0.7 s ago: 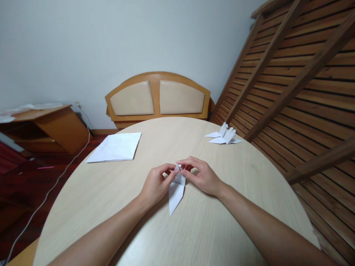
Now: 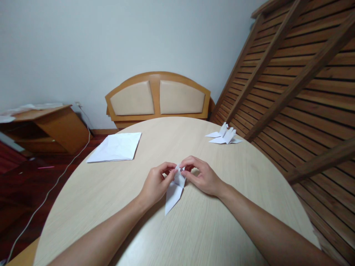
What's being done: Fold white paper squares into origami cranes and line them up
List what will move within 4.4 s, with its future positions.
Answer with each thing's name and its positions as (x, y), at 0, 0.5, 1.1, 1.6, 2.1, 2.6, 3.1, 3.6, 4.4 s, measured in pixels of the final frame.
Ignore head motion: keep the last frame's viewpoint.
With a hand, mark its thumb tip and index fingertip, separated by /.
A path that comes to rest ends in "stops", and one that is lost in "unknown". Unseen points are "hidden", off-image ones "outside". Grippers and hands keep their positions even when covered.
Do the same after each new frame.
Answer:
white origami crane: (176, 186) (176, 186) (179, 188) (182, 185) stops

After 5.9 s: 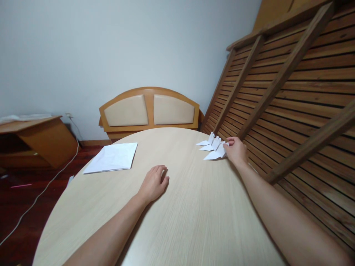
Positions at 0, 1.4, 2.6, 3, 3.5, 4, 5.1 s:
white paper square: (113, 157) (113, 156) (125, 158) (155, 178) (172, 185) (176, 186) (172, 174)
left hand: (167, 177)/(168, 170) (135, 163)/(131, 154) (140, 161)/(140, 159) (181, 192)/(183, 194) (167, 184)/(166, 170) (165, 178)/(164, 167) (168, 182)/(168, 169)
right hand: (225, 145)/(226, 140) (182, 169)/(183, 161) (182, 170)/(182, 163) (180, 167)/(179, 163) (183, 172)/(180, 166) (175, 177)/(175, 164) (175, 185)/(169, 172)

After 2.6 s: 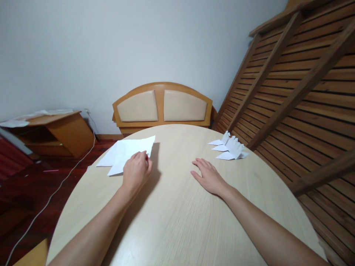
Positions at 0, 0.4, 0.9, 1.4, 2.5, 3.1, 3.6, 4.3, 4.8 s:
white paper square: (133, 154) (164, 178) (180, 187) (184, 188) (180, 174) (179, 172) (178, 171) (179, 169) (180, 164)
left hand: (148, 159)/(148, 157) (191, 198)/(193, 200) (175, 186)/(175, 171) (174, 179)/(172, 166) (176, 184)/(177, 170) (172, 198)/(176, 177) (176, 196)/(177, 174) (164, 185)/(173, 181) (165, 168)/(164, 176)
right hand: (192, 171)/(192, 163) (190, 168)/(189, 164) (194, 174)/(190, 167) (184, 179)/(185, 164) (184, 189)/(178, 173) (184, 199)/(177, 174) (185, 199)/(177, 174) (189, 192)/(182, 178) (200, 171)/(194, 165)

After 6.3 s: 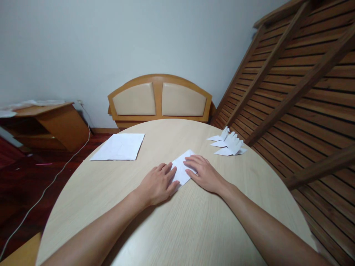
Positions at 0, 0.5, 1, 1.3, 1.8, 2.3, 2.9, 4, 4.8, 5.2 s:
left hand: (179, 182)/(178, 172) (172, 181)/(172, 175) (175, 186)/(175, 174) (171, 194)/(175, 174) (170, 180)/(176, 175) (172, 179)/(178, 178) (173, 175)/(174, 170) (178, 182)/(182, 167) stops
right hand: (187, 170)/(182, 163) (186, 196)/(179, 173) (190, 184)/(181, 178) (189, 178)/(182, 178) (189, 198)/(181, 171) (189, 184)/(182, 171) (190, 172)/(186, 156) (182, 179)/(178, 164) (181, 181)/(182, 161) (190, 170)/(185, 160)

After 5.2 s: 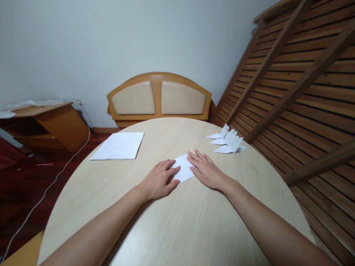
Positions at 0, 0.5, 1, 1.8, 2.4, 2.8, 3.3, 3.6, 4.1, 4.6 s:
white paper square: (183, 168) (184, 173) (186, 173) (190, 175) (189, 174) (186, 176) (187, 177) (182, 174) (183, 168) (184, 164)
left hand: (178, 182)/(181, 169) (176, 179)/(183, 171) (176, 182)/(182, 173) (181, 189)/(183, 176) (176, 182)/(178, 172) (174, 182)/(178, 167) (173, 178)/(179, 171) (167, 170)/(174, 167) (166, 167)/(168, 159) (166, 171)/(173, 168)
right hand: (189, 168)/(184, 158) (186, 173)/(182, 159) (191, 169)/(183, 165) (190, 170)/(187, 162) (191, 167)/(188, 158) (191, 165)/(191, 165) (190, 167)/(190, 167) (186, 174)/(186, 164) (189, 169)/(187, 167) (188, 175)/(177, 163)

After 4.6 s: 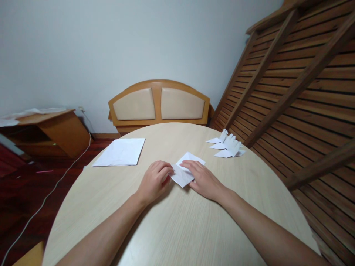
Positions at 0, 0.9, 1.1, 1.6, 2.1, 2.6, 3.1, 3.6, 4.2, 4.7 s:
white paper square: (185, 169) (186, 162) (186, 162) (184, 165) (183, 171) (184, 166) (183, 167) (186, 165) (186, 167) (177, 175)
left hand: (169, 176)/(175, 174) (172, 175)/(175, 174) (171, 173)/(172, 174) (165, 173)/(170, 171) (163, 175)/(169, 171) (171, 181)/(174, 178) (171, 175)/(170, 180) (174, 182)/(179, 168) (177, 185)/(178, 171) (171, 181)/(168, 165)
right hand: (190, 180)/(179, 168) (187, 173)/(184, 173) (185, 170)/(184, 172) (190, 169)/(184, 168) (193, 169)/(189, 170) (189, 177)/(184, 178) (186, 173)/(187, 176) (179, 183)/(174, 169) (180, 190)/(177, 169) (185, 194)/(176, 176)

